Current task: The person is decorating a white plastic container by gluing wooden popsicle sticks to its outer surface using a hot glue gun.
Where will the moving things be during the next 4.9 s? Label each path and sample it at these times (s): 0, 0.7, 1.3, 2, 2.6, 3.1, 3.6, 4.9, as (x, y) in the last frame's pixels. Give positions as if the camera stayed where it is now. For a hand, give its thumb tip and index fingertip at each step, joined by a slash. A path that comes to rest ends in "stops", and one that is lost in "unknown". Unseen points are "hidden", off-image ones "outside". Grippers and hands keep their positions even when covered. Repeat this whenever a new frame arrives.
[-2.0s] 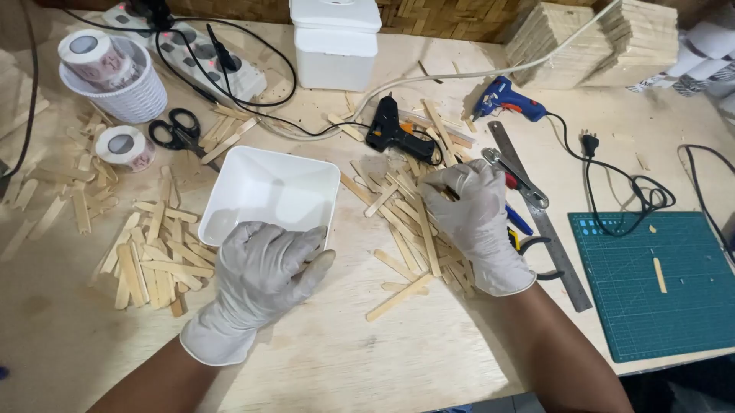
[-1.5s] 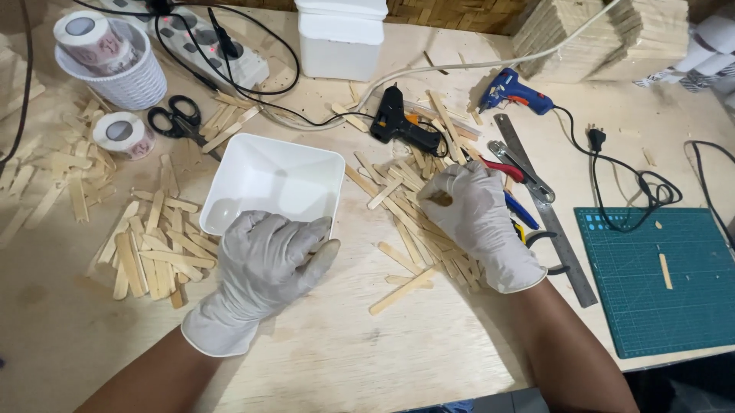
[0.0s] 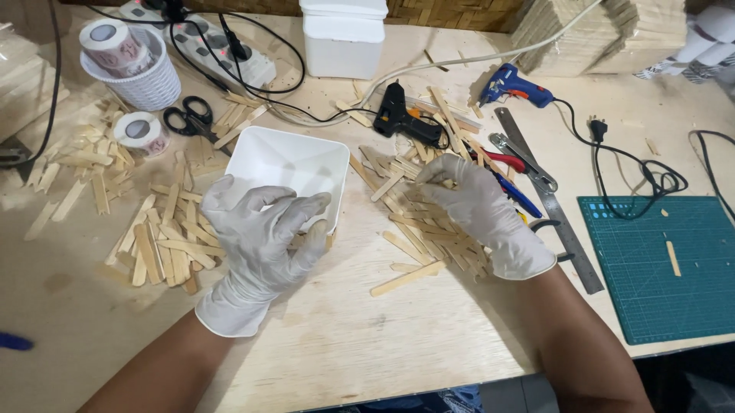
open white plastic container: (287, 178) (289, 180) (291, 178) (292, 178) (290, 179) (292, 182) (291, 180) (272, 156)
left hand: (329, 224)/(328, 203) (324, 219)/(327, 192) (324, 216)/(327, 191) (326, 219)/(329, 192) (325, 217)/(328, 194) (314, 220)/(316, 189) (352, 243)/(321, 235) (310, 202)/(298, 193)
right hand: (418, 195)/(416, 182) (422, 187)/(432, 168) (446, 217)/(443, 207) (449, 192)/(446, 185) (466, 219)/(461, 199) (450, 222)/(445, 208) (429, 191)/(434, 183) (449, 180)/(450, 174)

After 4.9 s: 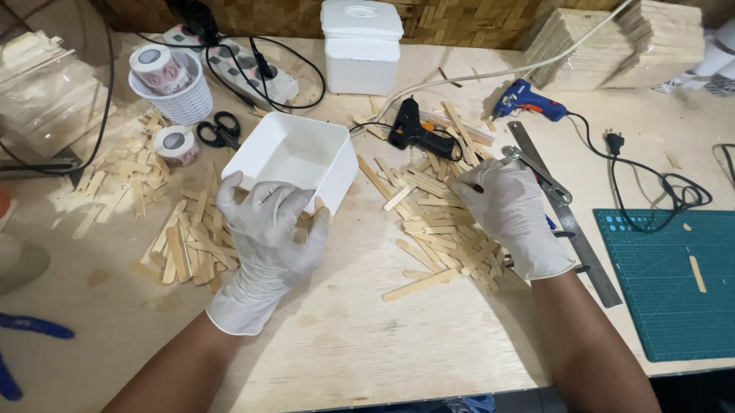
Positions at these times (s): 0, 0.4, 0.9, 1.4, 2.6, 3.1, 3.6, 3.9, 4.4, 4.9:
open white plastic container: (292, 164) (296, 165) (306, 169) (307, 180) stops
short wooden popsicle stick: (374, 130) (374, 130) (374, 130) (374, 130) (374, 130) (374, 130) (374, 130) (379, 138) (388, 156) (391, 242)
left hand: (326, 207)/(315, 198) (329, 213)/(323, 203) (336, 225)/(339, 215) (335, 231)/(336, 228) (401, 295)/(406, 296) (400, 313)/(419, 311) (392, 302)/(408, 306) (390, 305)/(406, 303) (385, 294)/(410, 268) (367, 257)/(370, 248)
right hand: (460, 190)/(461, 184) (477, 169)/(480, 169) (472, 174)/(472, 171) (450, 194)/(452, 184) (475, 171)/(457, 165) (459, 180)/(458, 175) (396, 143)/(394, 138) (372, 138)/(397, 122) (411, 159)/(406, 167) (399, 241)/(395, 227)

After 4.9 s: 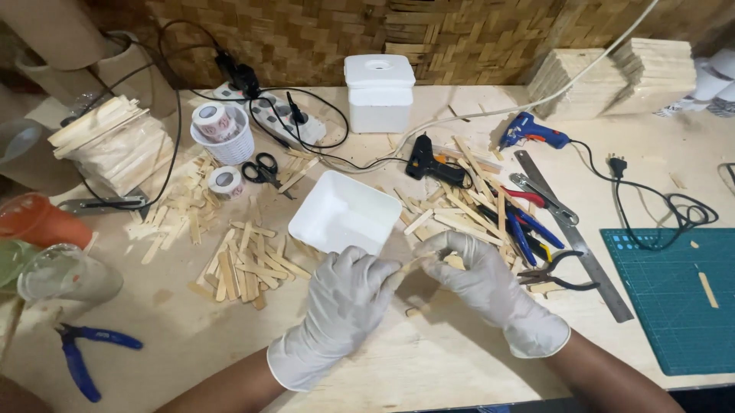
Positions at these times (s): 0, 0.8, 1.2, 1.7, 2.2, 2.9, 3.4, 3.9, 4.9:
open white plastic container: (345, 217) (347, 220) (401, 208) (402, 212) (385, 211) (325, 221) (332, 218) (336, 215) (344, 202)
short wooden popsicle stick: (411, 265) (419, 231) (420, 233) (406, 234) (417, 224) hidden hidden hidden hidden
left hand: (392, 279)/(394, 271) (368, 282)/(367, 267) (410, 260)/(412, 236) (408, 265)/(404, 236) (398, 253)/(398, 239) (368, 257)/(355, 262) (376, 260)/(355, 266) (371, 262)/(354, 270) (393, 275)/(387, 212)
right hand: (419, 264)/(415, 252) (413, 241)/(417, 235) (421, 245)/(429, 230) (407, 245)/(421, 234) (423, 232)/(427, 220) (485, 202)/(485, 198) (460, 264)/(465, 255) (464, 255)/(465, 243) (418, 252)/(425, 241)

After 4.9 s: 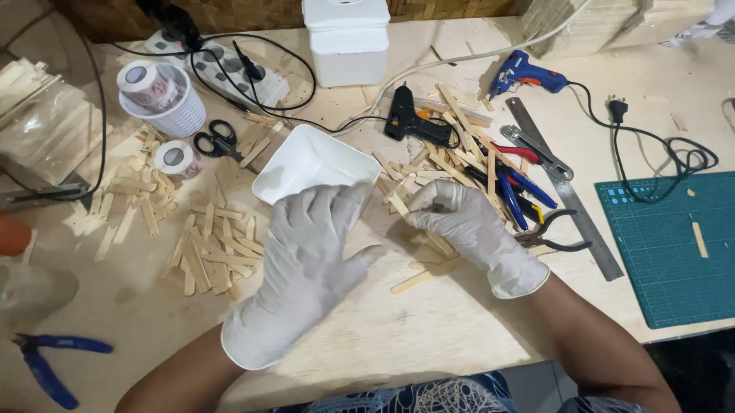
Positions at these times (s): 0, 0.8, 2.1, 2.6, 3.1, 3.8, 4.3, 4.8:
black hot glue gun: (410, 120) (410, 120) (450, 229) (441, 230) (442, 231) (441, 247) (443, 254) (446, 255)
short wooden popsicle stick: (400, 205) (402, 239) (391, 242) (387, 243) (384, 243) (383, 246) stops
left hand: (375, 255)/(363, 186) (390, 240)/(388, 252) (383, 241)/(382, 254) (382, 241)/(380, 255) (379, 242)/(379, 255) (378, 243)/(378, 256) (382, 248)/(379, 256) (382, 250)/(379, 258)
right hand: (402, 226)/(409, 212) (415, 173)/(420, 149) (447, 243)/(445, 225) (438, 249)/(446, 223) (437, 250)/(441, 225) (435, 247)/(438, 230) (443, 232)/(432, 229) (448, 228)/(438, 230)

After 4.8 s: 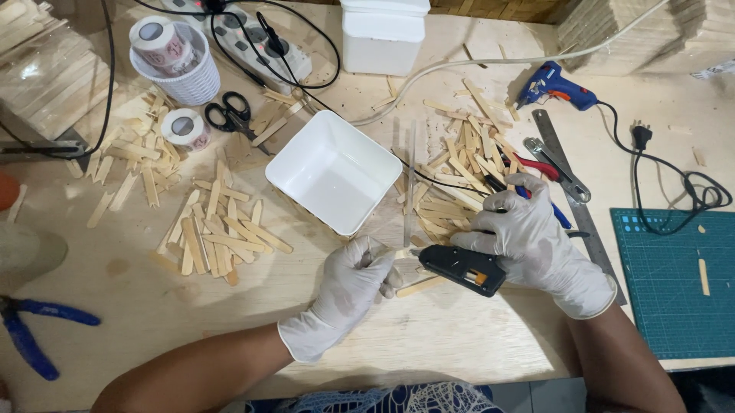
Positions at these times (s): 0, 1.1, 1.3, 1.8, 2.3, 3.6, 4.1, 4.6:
black hot glue gun: (462, 268) (465, 256) (472, 258) (462, 258) (476, 257) (477, 85) (450, 99) (447, 103)
short wooden popsicle stick: (401, 254) (406, 257) (407, 258) (405, 259) (407, 258) (418, 262) stops
right hand: (466, 241)/(455, 241) (474, 233)/(476, 231) (475, 253)/(461, 246) (474, 211)/(484, 190) (475, 252)/(458, 241) (481, 113)/(484, 83) (456, 120)/(468, 91) (458, 126)/(452, 101)

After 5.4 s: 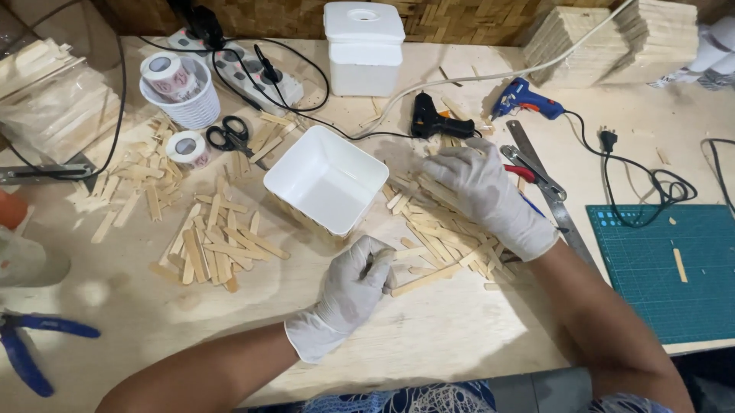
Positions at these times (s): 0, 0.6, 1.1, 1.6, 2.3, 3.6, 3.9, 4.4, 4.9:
open white plastic container: (326, 181) (326, 181) (333, 180) (341, 177) (376, 187) (382, 190) (382, 191) (382, 189) (384, 195)
short wooden popsicle stick: (409, 252) (421, 269) (430, 240) (407, 199) (388, 220) (380, 225) stops
left hand: (390, 253)/(393, 261) (401, 269)/(397, 277) (372, 259)/(370, 195) (363, 246)/(356, 225) (402, 256)/(386, 228) (401, 253)/(392, 229) (398, 253)/(386, 228) (392, 238)/(387, 232) (391, 252)/(384, 243)
right hand: (434, 183)/(425, 163) (440, 262)/(434, 262) (448, 248)/(441, 246) (416, 219)/(417, 202) (409, 234)/(404, 224) (402, 243)/(391, 227) (404, 234)/(391, 226) (399, 230)/(393, 223) (401, 233)/(387, 228)

